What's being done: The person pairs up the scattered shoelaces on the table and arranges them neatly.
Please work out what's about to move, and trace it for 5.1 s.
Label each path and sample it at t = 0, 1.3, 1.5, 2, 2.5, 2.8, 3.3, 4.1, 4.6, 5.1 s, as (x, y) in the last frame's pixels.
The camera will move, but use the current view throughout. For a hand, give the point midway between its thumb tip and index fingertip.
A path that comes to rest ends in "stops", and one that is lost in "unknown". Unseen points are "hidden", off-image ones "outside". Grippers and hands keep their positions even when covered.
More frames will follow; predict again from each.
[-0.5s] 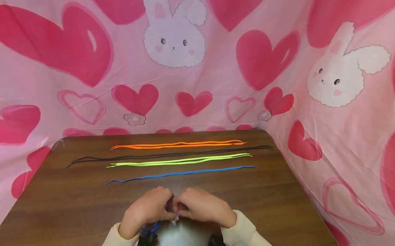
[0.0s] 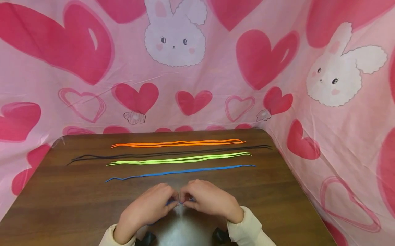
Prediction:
blue shoelace: (171, 201) (170, 188) (169, 188) (163, 192) (165, 190) (174, 188) (177, 186) (177, 183) (179, 182) (179, 180)
left hand: (176, 209) (167, 194) (167, 192) (156, 197) (131, 198) (117, 198) (102, 196) (88, 195) (92, 195) (96, 193)
right hand: (183, 208) (202, 189) (208, 188) (221, 183) (233, 181) (241, 185) (249, 183) (259, 178) (261, 175) (259, 173)

